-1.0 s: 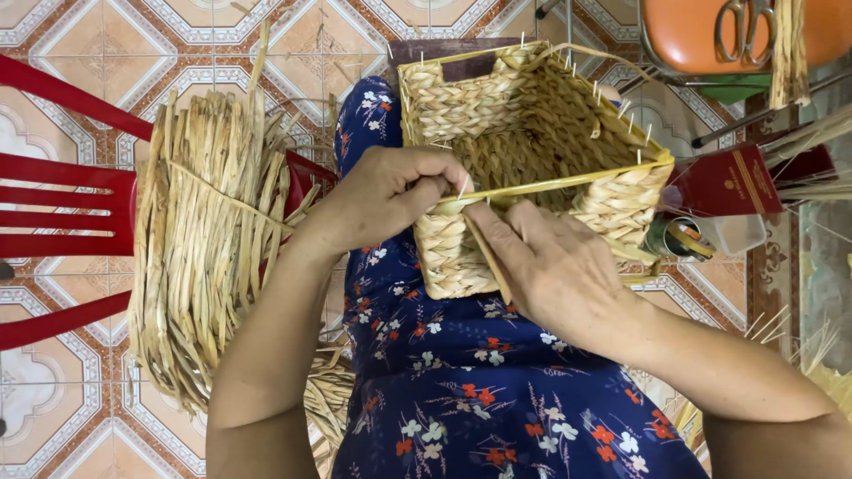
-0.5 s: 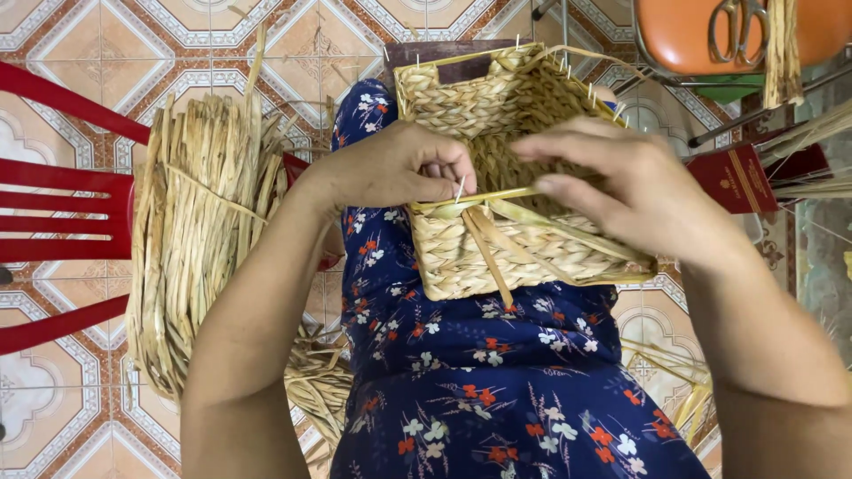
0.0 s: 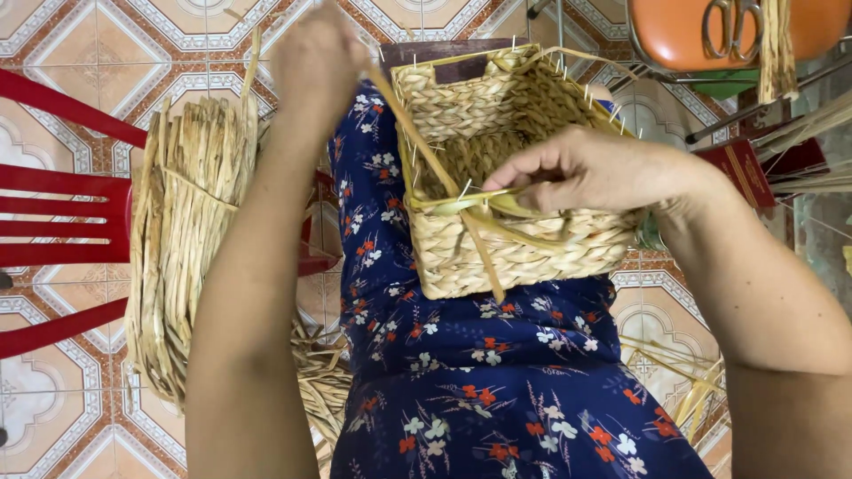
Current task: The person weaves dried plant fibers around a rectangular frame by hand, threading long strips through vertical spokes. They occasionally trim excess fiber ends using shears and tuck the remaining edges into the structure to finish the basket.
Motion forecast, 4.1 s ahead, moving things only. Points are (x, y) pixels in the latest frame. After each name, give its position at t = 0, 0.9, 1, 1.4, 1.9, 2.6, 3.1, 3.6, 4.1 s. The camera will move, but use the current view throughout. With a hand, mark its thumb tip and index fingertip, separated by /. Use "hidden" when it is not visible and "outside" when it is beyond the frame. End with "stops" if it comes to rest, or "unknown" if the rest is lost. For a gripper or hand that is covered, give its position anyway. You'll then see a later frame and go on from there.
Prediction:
long dried fiber strip: (413, 133) (400, 137) (399, 139) (363, 110) (356, 117) (382, 128) stops
short dried fiber strip: (483, 255) (483, 255) (483, 255) (468, 225) (490, 217) (488, 206) (481, 195) (464, 172) (460, 200)
left hand: (348, 41)/(341, 33) (375, 107)/(376, 101) (368, 110)/(371, 105) (447, 189)/(468, 175) (451, 187)/(461, 185) (487, 220)/(464, 206) (445, 228)/(460, 201) (444, 235)/(457, 208) (455, 232)/(459, 217)
right hand: (529, 211)/(484, 190) (518, 217)/(482, 199) (517, 218)/(481, 197) (483, 267)/(467, 251) (515, 249)/(516, 240) (507, 234)/(502, 176) (500, 207)/(454, 170) (464, 163)/(451, 155) (472, 195)/(459, 193)

